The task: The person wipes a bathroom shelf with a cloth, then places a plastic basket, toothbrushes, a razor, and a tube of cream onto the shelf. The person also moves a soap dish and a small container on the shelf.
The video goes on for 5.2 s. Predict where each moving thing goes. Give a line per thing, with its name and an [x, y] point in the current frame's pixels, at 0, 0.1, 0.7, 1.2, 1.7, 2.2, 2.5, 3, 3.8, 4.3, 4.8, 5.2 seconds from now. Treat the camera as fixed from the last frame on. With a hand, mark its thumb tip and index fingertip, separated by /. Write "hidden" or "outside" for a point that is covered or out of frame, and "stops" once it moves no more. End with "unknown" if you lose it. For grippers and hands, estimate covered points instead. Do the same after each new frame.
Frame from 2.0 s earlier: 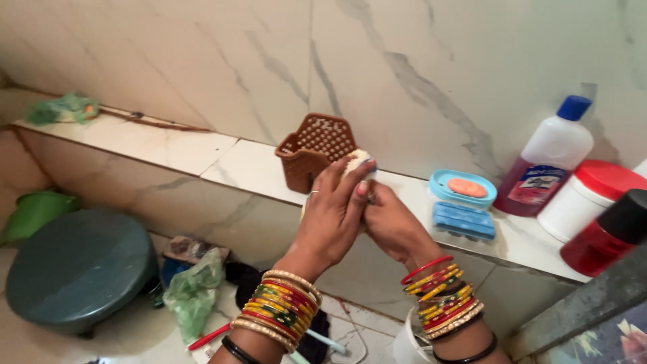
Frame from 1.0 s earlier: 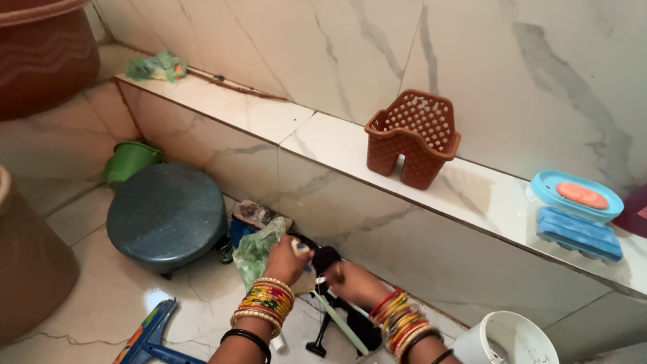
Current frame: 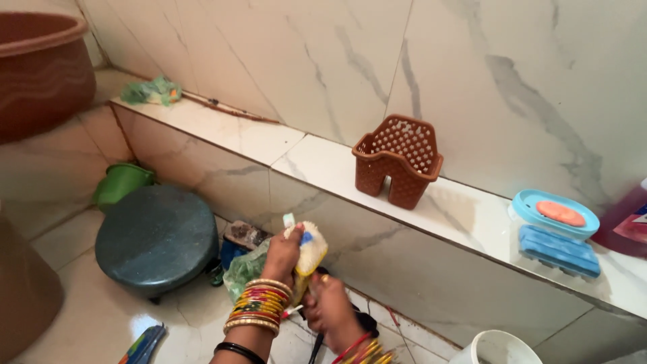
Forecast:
cream cloth with yellow trim and blue spots: [308, 253] [309, 242] [350, 233] [380, 268] [331, 246] [331, 233] [335, 241] [338, 249] [341, 269] [339, 299] [345, 283] [340, 238]
mint green toothbrush: [298, 253] [301, 237] [333, 195] [393, 213] [419, 238] [409, 248] [494, 133] [443, 158] stops
light blue toothbrush: [360, 336] [360, 336] [360, 336] [360, 336] [360, 336] [360, 336] [360, 336] [360, 336] [360, 336] [352, 338] [356, 312] [332, 217]
left hand: [300, 222]/[309, 229] [298, 214]/[314, 221] [352, 210]/[349, 219] [390, 244]/[373, 240] [343, 218]/[329, 206] [340, 187]/[346, 187] [344, 200]/[348, 197] [350, 211]/[352, 207] [352, 245]/[343, 229] [340, 284]/[331, 258] [346, 263]/[333, 243] [345, 233]/[338, 227]
right hand: [315, 277]/[312, 288] [324, 263]/[335, 273] [363, 213]/[363, 212] [410, 183]/[419, 161] [412, 181]/[412, 160] [394, 194]/[387, 174] [553, 119]/[593, 105] [468, 140]/[482, 124] [369, 212]/[367, 200] [364, 346]/[366, 330] [357, 312]/[356, 312] [346, 238]/[346, 237]

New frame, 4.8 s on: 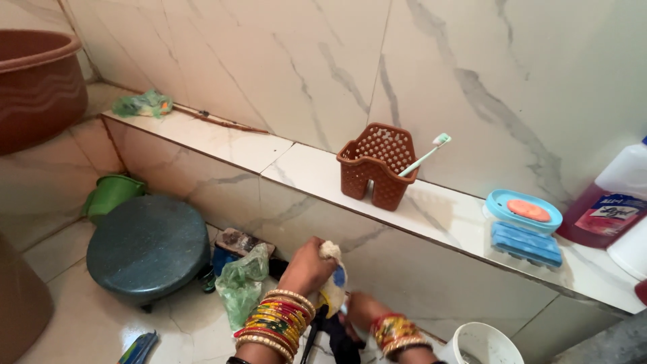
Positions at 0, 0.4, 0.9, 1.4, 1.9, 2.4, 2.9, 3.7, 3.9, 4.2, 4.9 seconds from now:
cream cloth with yellow trim and blue spots: [333, 280] [327, 238] [303, 215] [388, 226] [383, 226] [388, 234] [333, 216] [334, 220] [337, 220] [345, 234] [359, 235]
light blue toothbrush: [344, 309] [318, 217] [309, 228] [354, 175] [402, 167] [429, 163] [508, 114] [419, 164] stops
left hand: [333, 261]/[321, 244] [331, 233]/[324, 228] [293, 186]/[304, 193] [393, 217]/[397, 212] [377, 200]/[363, 234] [384, 230]/[388, 215] [324, 191]/[333, 200] [327, 193]/[335, 200] [328, 193]/[338, 200] [320, 199]/[350, 217] [331, 238]/[329, 219]
right hand: [346, 310]/[345, 311] [332, 238]/[333, 238] [325, 235]/[311, 235] [433, 186]/[402, 178] [402, 184]/[383, 184] [424, 172]/[411, 168] [475, 121]/[518, 103] [434, 151]/[462, 132] [448, 150]/[478, 134] [431, 165]/[432, 165] [392, 204]/[382, 194]

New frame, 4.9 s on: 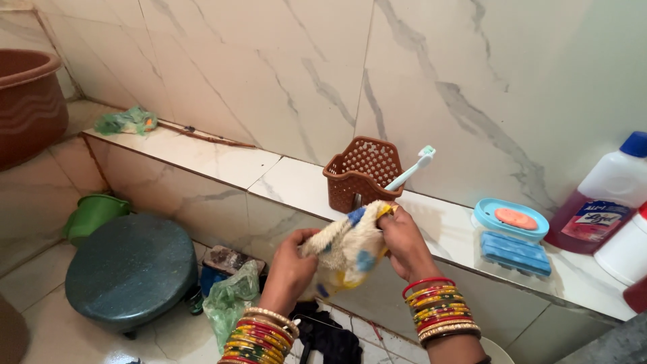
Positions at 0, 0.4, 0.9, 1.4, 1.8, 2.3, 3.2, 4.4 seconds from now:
cream cloth with yellow trim and blue spots: [346, 248] [318, 257] [258, 286] [250, 291] [277, 270] [313, 257] [310, 243] [304, 225]
red and white toothbrush: [255, 336] [255, 336] [255, 336] [253, 315] [284, 266] [322, 259] [336, 246] [308, 218]
left hand: [316, 252]/[315, 232] [297, 234]/[304, 237] [233, 270]/[251, 269] [232, 264]/[243, 270] [276, 248]/[275, 248] [313, 275]/[307, 252] [302, 233]/[310, 230] [317, 225]/[329, 236]
right hand: [377, 215]/[368, 205] [335, 220]/[309, 238] [280, 288]/[274, 293] [285, 333]/[281, 326] [295, 277]/[293, 270] [322, 252]/[324, 249] [332, 233]/[335, 207] [324, 246]/[324, 244]

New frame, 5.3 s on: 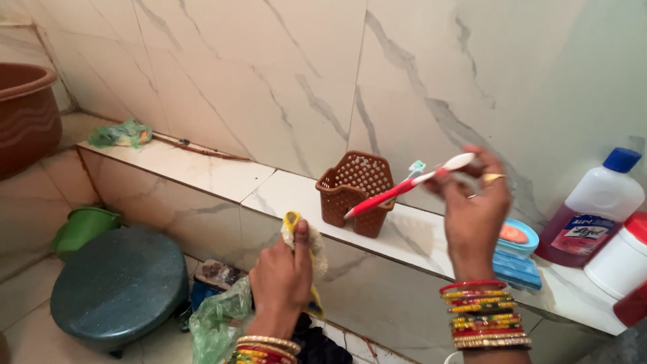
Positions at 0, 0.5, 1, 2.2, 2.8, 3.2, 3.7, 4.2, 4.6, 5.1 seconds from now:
cream cloth with yellow trim and blue spots: [308, 253] [320, 263] [320, 261] [308, 302] [329, 261] [320, 255] [227, 236] [284, 249] [283, 242] [306, 262]
red and white toothbrush: [406, 186] [393, 196] [389, 201] stops
metal tongue cleaner with red handles: hidden hidden hidden outside [337, 263] [338, 248] [334, 233] [274, 222] [278, 299] [295, 302]
left hand: [304, 221]/[302, 250] [316, 232]/[313, 261] [313, 231]/[318, 245] [315, 296]/[303, 285] [318, 270]/[318, 242] [319, 273]/[322, 246] [230, 230]/[233, 221] [284, 222]/[297, 228] [282, 210]/[295, 233] [313, 225]/[320, 250]
right hand: [440, 171]/[460, 148] [410, 189]/[419, 165] [388, 210]/[394, 197] outside [338, 276]/[336, 261] [334, 251]/[340, 241] [343, 236]/[340, 231] [312, 264]/[306, 260] [313, 278]/[303, 275] [348, 243]/[325, 221]

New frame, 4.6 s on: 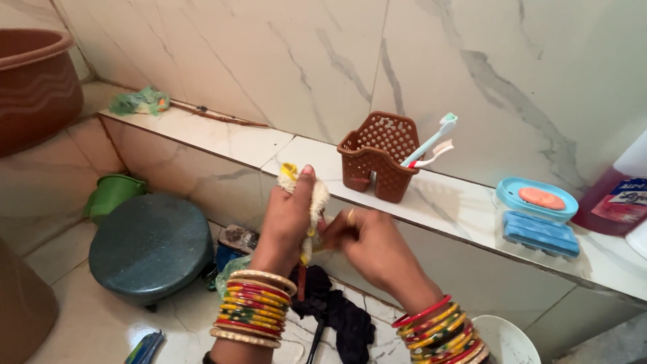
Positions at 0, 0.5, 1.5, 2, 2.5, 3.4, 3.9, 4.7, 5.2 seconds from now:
cream cloth with yellow trim and blue spots: [309, 202] [334, 224] [302, 215] [309, 217] [308, 250] [304, 265] [339, 226] [353, 234] [330, 228]
metal tongue cleaner with red handles: [304, 261] [336, 262] [441, 166] [431, 164] [418, 199] stops
black razor: [314, 344] [314, 344] [314, 344] [314, 344] [314, 344] [334, 264] [349, 216] [364, 200] [398, 157]
left hand: [308, 167]/[322, 193] [341, 184]/[348, 211] [290, 189]/[307, 199] [299, 188]/[315, 206] [322, 247]/[306, 235] [304, 244]/[306, 261] [339, 233]/[325, 232] [350, 222]/[358, 226] [306, 211]/[327, 221]
right hand: [340, 240]/[330, 237] [379, 204]/[354, 180] [440, 200]/[449, 145] [416, 200]/[417, 158] [330, 262]/[324, 252] [335, 281]/[336, 267] [344, 238]/[333, 232] [373, 199]/[361, 196] [410, 141]/[444, 107]

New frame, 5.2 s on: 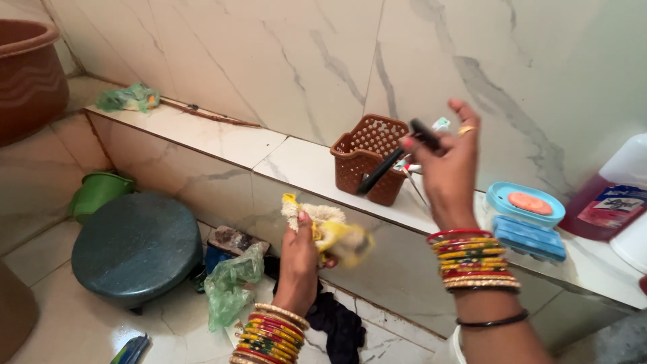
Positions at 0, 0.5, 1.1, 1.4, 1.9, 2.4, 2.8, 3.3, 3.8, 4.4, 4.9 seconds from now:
cream cloth with yellow trim and blue spots: [326, 230] [320, 231] [317, 229] [317, 229] [316, 230] [306, 226] [301, 225] [272, 240] [282, 273] [294, 265] [292, 234]
black razor: [394, 160] [399, 144] [398, 139] [392, 141] [382, 143] [347, 145] [335, 147] stops
plain U-shaped metal tongue cleaner: [287, 356] [287, 356] [287, 356] [287, 356] [287, 356] [287, 356] [287, 356] [287, 356] [287, 356] [296, 310] [304, 263]
left hand: [302, 213]/[322, 223] [292, 216]/[315, 221] [290, 213]/[312, 219] [289, 213]/[312, 218] [289, 214]/[309, 219] [279, 214]/[297, 218] [275, 212]/[293, 215] [279, 240]/[285, 241] [289, 264]/[289, 263] [299, 266]/[296, 262] [294, 244]/[286, 244]
right hand: [406, 144]/[440, 112] [413, 131]/[405, 106] [413, 126]/[408, 116] [406, 131]/[399, 120] [393, 142]/[385, 130] [352, 142]/[347, 125] [354, 149]/[349, 133] [285, 259]/[281, 241] outside outside [315, 271]/[305, 263]

